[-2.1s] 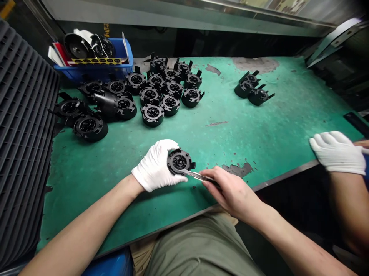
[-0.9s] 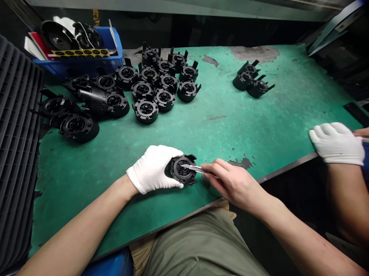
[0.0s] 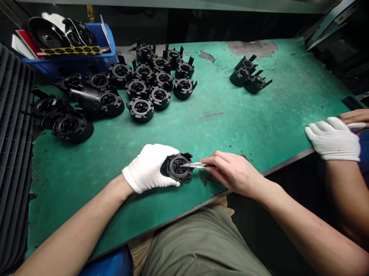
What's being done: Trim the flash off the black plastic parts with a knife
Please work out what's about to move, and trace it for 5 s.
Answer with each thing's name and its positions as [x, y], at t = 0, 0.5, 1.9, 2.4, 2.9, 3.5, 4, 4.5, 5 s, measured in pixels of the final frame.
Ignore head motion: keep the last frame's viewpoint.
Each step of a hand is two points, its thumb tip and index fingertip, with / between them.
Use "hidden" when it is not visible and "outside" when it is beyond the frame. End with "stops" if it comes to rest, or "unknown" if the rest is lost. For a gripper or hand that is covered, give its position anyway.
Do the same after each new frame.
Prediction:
metal trimming knife: [197, 165] [195, 166] [196, 164] [201, 157] [199, 161] [197, 161] [198, 162] [213, 140] [219, 118]
round black plastic part: [73, 127] [73, 127] [73, 127] [73, 127] [73, 127] [73, 127] [73, 127] [73, 127] [95, 123]
round black plastic part: [87, 99] [87, 99] [87, 99] [87, 99] [87, 99] [87, 99] [87, 99] [87, 99] [107, 97]
round black plastic part: [111, 102] [111, 102] [111, 102] [111, 102] [111, 102] [111, 102] [111, 102] [111, 102] [127, 104]
round black plastic part: [48, 107] [48, 107] [48, 107] [48, 107] [48, 107] [48, 107] [48, 107] [83, 104] [89, 104]
round black plastic part: [72, 81] [72, 81] [72, 81] [72, 81] [72, 81] [72, 81] [72, 81] [72, 81] [80, 78]
round black plastic part: [99, 80] [99, 80] [99, 80] [99, 80] [99, 80] [99, 80] [99, 80] [99, 80] [107, 80]
left hand: [183, 186]/[181, 158] [184, 186]/[182, 158] [184, 187]/[181, 160] [188, 188]/[179, 158] [174, 170]/[183, 150] [185, 185]/[185, 152] [134, 139]/[123, 115] [70, 92]/[62, 85] [66, 78]/[63, 74]
right hand: [208, 169]/[203, 164] [206, 171]/[200, 165] [209, 168]/[202, 164] [210, 162]/[205, 156] [210, 160]/[205, 156] [206, 159]/[198, 156] [209, 160]/[199, 158] [214, 146]/[207, 137] [212, 120]/[204, 118]

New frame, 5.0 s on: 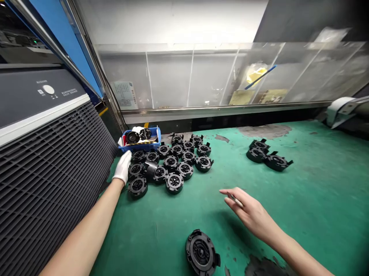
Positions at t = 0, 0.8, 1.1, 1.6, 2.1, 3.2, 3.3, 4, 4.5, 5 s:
metal trimming knife: [235, 200] [237, 212] [225, 251] [213, 240] [206, 241] [205, 242] [205, 243] stops
round black plastic part: [201, 252] [201, 252] [201, 252] [193, 247] [193, 248] [192, 259] stops
round black plastic part: [138, 186] [173, 198] stops
round black plastic part: [150, 169] [179, 177] stops
round black plastic part: [160, 173] [188, 184] stops
round black plastic part: [136, 169] [167, 169] stops
round black plastic part: [175, 182] [204, 201] stops
round black plastic part: [138, 156] [162, 155] stops
round black plastic part: [152, 156] [176, 158] stops
round black plastic part: [185, 169] [203, 177] stops
left hand: [132, 155]/[131, 152] [158, 157]/[156, 154] [205, 264]/[184, 214] [198, 275]/[196, 218] outside/[199, 227] [189, 261]/[199, 233] [189, 260]/[199, 235] [188, 254]/[198, 237] [188, 253]/[199, 242] [186, 254]/[198, 241]
right hand: [227, 201]/[221, 196] [229, 214]/[220, 207] [228, 254]/[217, 239] [223, 250]/[216, 240] [215, 245]/[210, 238] [214, 238]/[208, 236] [214, 238]/[208, 237] [214, 235]/[207, 238] [216, 236]/[208, 240] [217, 238]/[209, 240]

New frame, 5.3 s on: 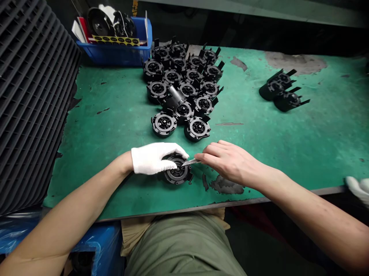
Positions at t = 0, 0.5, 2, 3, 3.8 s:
round black plastic part: [177, 169] [176, 168] [177, 169] [180, 161] [182, 161]
left hand: [175, 164]/[186, 158] [175, 165]/[185, 157] [175, 165]/[185, 157] [179, 190]/[185, 148] [181, 184]/[188, 147]
right hand: [206, 159]/[198, 158] [209, 167]/[201, 163] [208, 166]/[201, 164] [205, 173]/[202, 165] [199, 168]/[198, 162]

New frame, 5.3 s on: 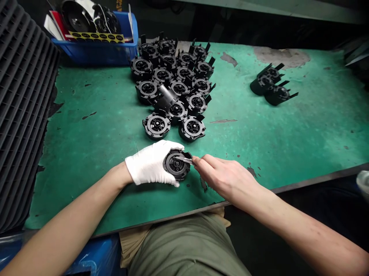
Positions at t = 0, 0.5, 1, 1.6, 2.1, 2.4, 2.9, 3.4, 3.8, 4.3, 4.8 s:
metal trimming knife: [189, 160] [189, 162] [189, 160] [202, 168] [199, 166] [194, 167] [191, 167] [190, 166] stops
right hand: [206, 166]/[198, 164] [204, 170]/[197, 168] [204, 165]/[197, 163] [211, 175]/[204, 164] [212, 170]/[204, 163] [207, 171]/[198, 163] [205, 170]/[195, 162] [210, 166]/[195, 161] [213, 171]/[195, 163] [209, 170]/[191, 164] [206, 165]/[189, 159]

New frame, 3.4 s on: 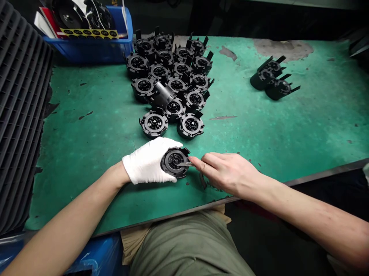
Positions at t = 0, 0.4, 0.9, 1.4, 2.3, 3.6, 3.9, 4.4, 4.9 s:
metal trimming knife: [189, 164] [188, 167] [187, 166] [187, 164] [193, 169] [197, 161] [194, 160] [193, 159] [190, 157]
left hand: [175, 180]/[181, 147] [176, 179]/[181, 148] [176, 179]/[182, 149] [176, 181]/[181, 149] [179, 190]/[174, 153] [178, 185]/[178, 151] [181, 185]/[183, 151] [176, 181]/[184, 149] [174, 176]/[185, 147]
right hand: [209, 164]/[194, 159] [212, 169]/[193, 161] [208, 168]/[190, 162] [205, 163]/[188, 157] [209, 174]/[197, 165] [208, 165]/[200, 155] [203, 165]/[196, 156] [201, 162]/[194, 155] [203, 156]/[193, 152]

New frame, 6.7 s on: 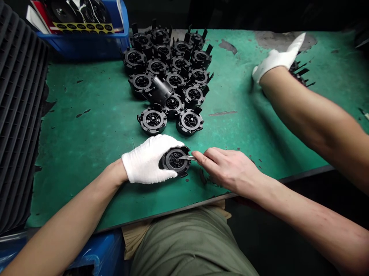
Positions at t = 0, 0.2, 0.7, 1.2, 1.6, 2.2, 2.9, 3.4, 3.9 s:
metal trimming knife: [191, 158] [191, 159] [192, 160] [192, 164] [191, 165] [190, 169] [191, 166] [190, 167] [188, 184]
left hand: [174, 171]/[183, 148] [174, 171]/[183, 147] [175, 170]/[183, 151] [175, 172]/[183, 150] [175, 175]/[181, 149] [175, 181]/[179, 148] [175, 186]/[177, 148] [175, 187]/[176, 149] [180, 187]/[171, 151]
right hand: [211, 160]/[196, 154] [210, 161]/[196, 155] [209, 170]/[198, 157] [212, 173]/[198, 161] [211, 175]/[196, 163] [209, 179]/[194, 165] [208, 176]/[195, 163] [211, 175]/[195, 164] [199, 186]/[190, 177]

